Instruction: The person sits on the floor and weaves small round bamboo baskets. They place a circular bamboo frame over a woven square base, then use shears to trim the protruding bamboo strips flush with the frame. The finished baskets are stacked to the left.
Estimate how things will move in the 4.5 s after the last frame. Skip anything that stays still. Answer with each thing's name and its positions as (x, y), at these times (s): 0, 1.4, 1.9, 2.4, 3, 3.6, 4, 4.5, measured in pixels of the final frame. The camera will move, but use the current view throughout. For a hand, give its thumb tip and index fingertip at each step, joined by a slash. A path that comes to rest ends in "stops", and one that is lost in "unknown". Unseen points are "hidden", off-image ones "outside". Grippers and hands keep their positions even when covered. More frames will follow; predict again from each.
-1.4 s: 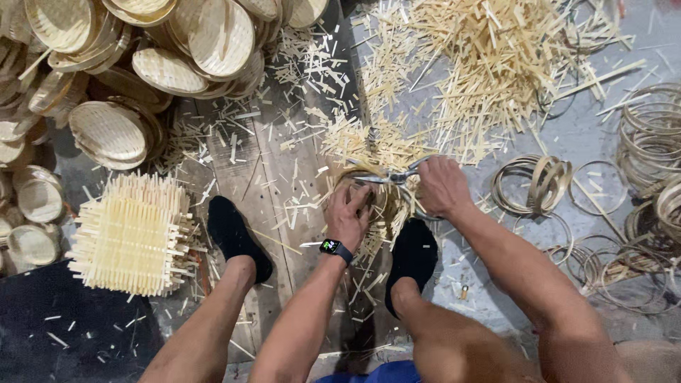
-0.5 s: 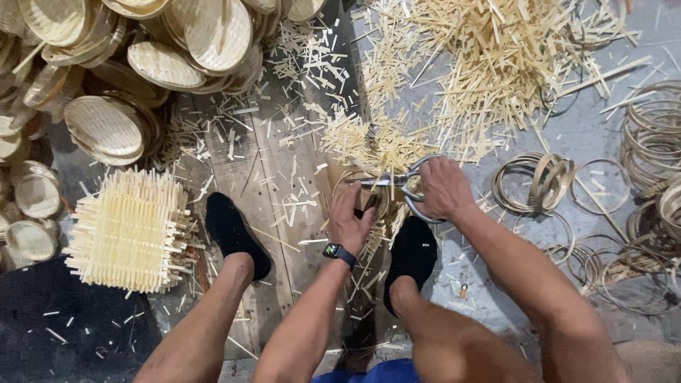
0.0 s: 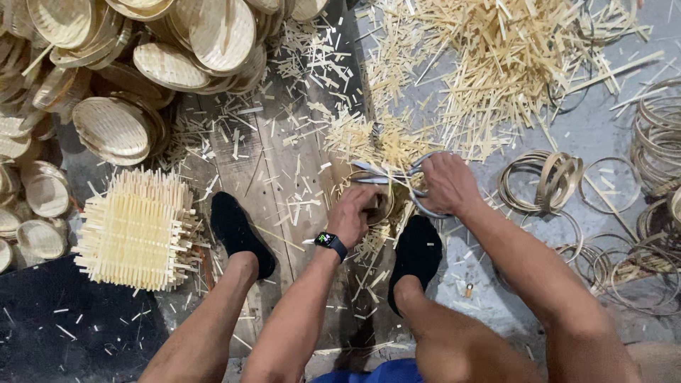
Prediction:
metal shears with dark handles: (401, 179) (457, 155) stops
round wooden mold with block handle: (368, 200) (372, 210) (371, 197) (370, 195) (388, 214) (394, 212) (373, 211) (356, 200)
small round bamboo basket: (367, 199) (371, 207) (371, 201) (368, 195) (362, 197) outside hidden hidden
left hand: (357, 215)/(375, 190) (356, 192)/(351, 187) (347, 188)/(348, 190) (354, 210)/(357, 214) (349, 179)/(354, 181) outside (363, 190)/(371, 202) (195, 211)/(137, 201)
right hand: (419, 193)/(436, 174) (390, 192)/(393, 191) (393, 201)/(393, 203) (393, 206)/(393, 208) (386, 211)/(388, 209) (404, 213)/(401, 222) (399, 207)/(381, 216) (378, 202)/(374, 208)

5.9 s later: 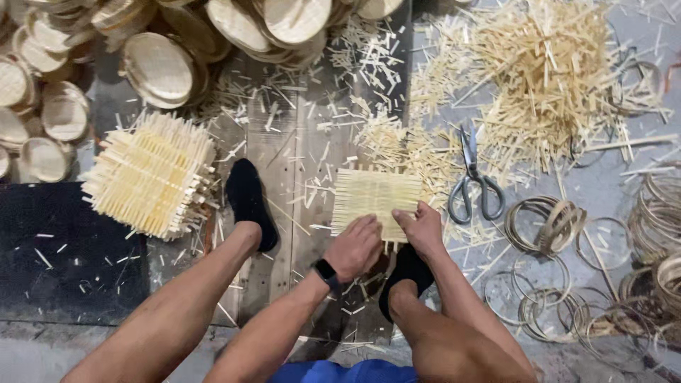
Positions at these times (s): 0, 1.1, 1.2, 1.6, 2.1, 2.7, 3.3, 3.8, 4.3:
thin bamboo ring: hidden (554, 212) (552, 235) (475, 212) (426, 287) (388, 316) (352, 223) (366, 211) (345, 185)
left hand: (380, 246)/(382, 227) (312, 186)/(296, 175) (307, 180)/(292, 169) (430, 192)/(439, 187) (429, 238)/(443, 242) (355, 191)/(357, 248) (293, 169)/(308, 199) (340, 180)/(334, 191) (309, 149)/(308, 160)
right hand: (395, 213)/(397, 206) (548, 214)/(557, 219) (550, 229)/(553, 231) (462, 253)/(466, 245) (428, 284)/(431, 260) (365, 260)/(356, 248) (422, 204)/(395, 217) (414, 189)/(416, 222) (388, 180)/(382, 179)

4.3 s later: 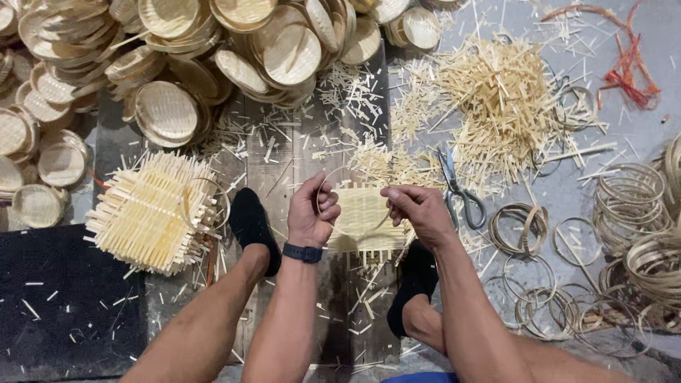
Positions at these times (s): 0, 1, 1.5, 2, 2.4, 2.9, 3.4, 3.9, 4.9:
metal shears with dark handles: (454, 189) (454, 189) (454, 189) (454, 189) (454, 189) (454, 189) (454, 189) (454, 189) (452, 219)
woven bamboo base: (365, 220) (367, 214) (368, 222) (368, 226) (371, 234) (373, 222) (367, 225) (370, 219) (377, 206)
thin bamboo ring: (353, 202) (366, 213) (369, 222) (369, 226) (371, 234) (372, 223) (367, 224) (369, 219) (375, 206)
left hand: (319, 174)/(319, 184) (343, 209)/(340, 204) (344, 218)/(340, 214) (347, 216)/(340, 217) (357, 206)/(361, 200) (377, 193)/(372, 198) (372, 194)/(367, 197) (361, 206)/(357, 198) (380, 220)/(374, 192)
right hand: (391, 193)/(384, 195) (393, 208)/(396, 204) (394, 216)/(397, 213) (396, 222)/(398, 219) (400, 225)/(404, 226) (366, 243)/(364, 254) (359, 246)/(356, 256) outside/(560, 380) (448, 248)/(455, 238)

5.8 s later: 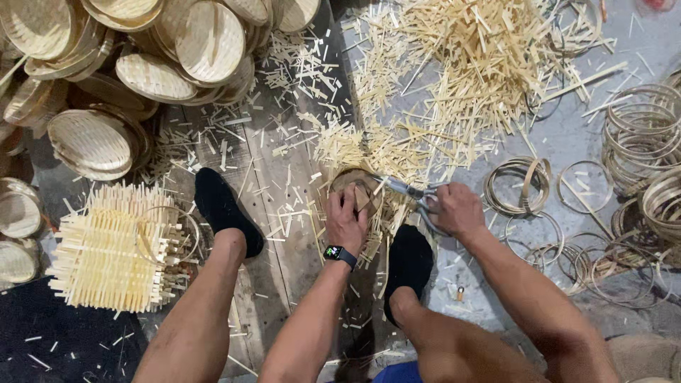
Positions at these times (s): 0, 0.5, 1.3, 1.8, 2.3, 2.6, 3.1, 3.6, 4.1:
metal shears with dark handles: (415, 195) (407, 191) (406, 186) (399, 191) (398, 193) (406, 190) (405, 189) (402, 189) (437, 164)
round wooden mold with block handle: (355, 195) (358, 203) (352, 207) (354, 208) (356, 210) (351, 210) (352, 214) (353, 213) (358, 218)
woven bamboo base: (355, 198) (357, 205) (351, 209) (354, 210) (356, 211) (351, 211) (351, 214) (353, 213) (357, 217)
thin bamboo ring: (354, 195) (358, 202) (352, 207) (354, 208) (356, 210) (351, 209) (351, 212) (353, 211) (357, 216)
left hand: (362, 211)/(353, 183) (371, 215)/(356, 188) (364, 215)/(358, 192) (363, 216)/(345, 194) (348, 223)/(361, 198) (365, 223)/(360, 196) (350, 229)/(353, 199) (345, 227)/(364, 205) (335, 206)/(327, 198)
right hand: (429, 205)/(441, 195) (414, 204)/(434, 185) (419, 197)/(436, 181) (408, 206)/(430, 187) (408, 205)/(429, 183) (421, 199)/(433, 185) (422, 195)/(435, 184) (418, 197)/(434, 185) (399, 201)/(406, 188)

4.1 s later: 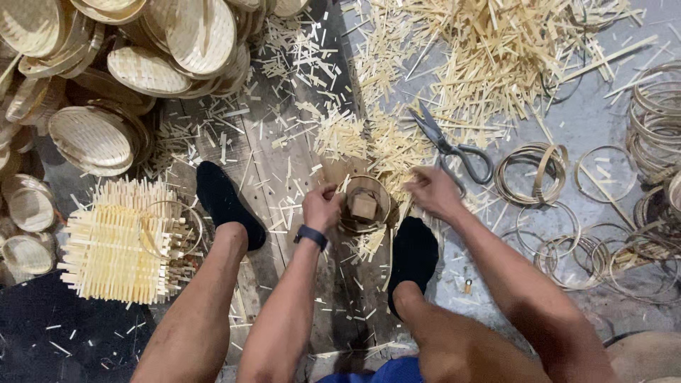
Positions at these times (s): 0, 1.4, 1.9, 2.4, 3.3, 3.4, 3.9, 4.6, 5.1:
round wooden mold with block handle: (364, 205) (374, 199) (388, 207) (370, 201) (349, 197) (351, 197) (350, 195) stops
woven bamboo base: (363, 204) (358, 196) (336, 183) hidden hidden hidden hidden hidden hidden
thin bamboo ring: (363, 203) (358, 196) (336, 183) hidden hidden hidden hidden hidden hidden
thin bamboo ring: (172, 229) (172, 229) (172, 229) (172, 229) (172, 229) (160, 219) (217, 168) (278, 113) (278, 113)
left hand: (340, 194)/(333, 186) (356, 191)/(352, 179) (317, 154)/(316, 158) (363, 160)/(314, 143) (172, 245)/(131, 241) (171, 242)/(149, 240) (215, 176)/(208, 170) (133, 251)/(134, 247) (121, 278)/(119, 278)
right hand: (405, 187)/(413, 174) (364, 210)/(379, 199) (402, 208)/(399, 215) (395, 203)/(375, 199) (374, 204)/(369, 211) stops

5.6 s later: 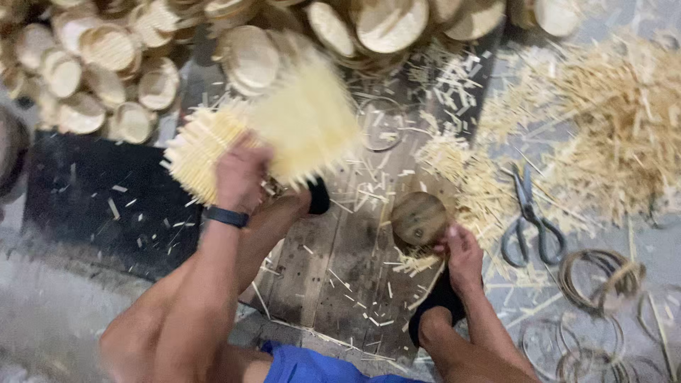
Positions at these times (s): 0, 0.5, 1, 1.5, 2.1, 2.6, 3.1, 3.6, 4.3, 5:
woven bamboo base: (303, 120) (429, 219) (427, 218) (425, 222) (438, 220) stops
thin bamboo ring: (380, 124) (380, 124) (380, 124) (380, 138) (474, 238) (454, 212) (437, 190) (423, 171) (448, 205) (433, 205)
left hand: (261, 150)/(262, 149) (398, 220)/(387, 202) (394, 216)/(385, 200) (374, 151)/(372, 159) (459, 204)/(449, 205) (441, 184)/(463, 215) unknown
right hand: (453, 229)/(445, 226) (448, 237)/(455, 235) (445, 239)/(455, 238) (466, 241)/(477, 238) (523, 212)/(538, 202) (436, 270)/(463, 218) (443, 225)/(454, 185) (518, 234)/(484, 243) (512, 202)/(503, 229) (470, 211)/(473, 207)

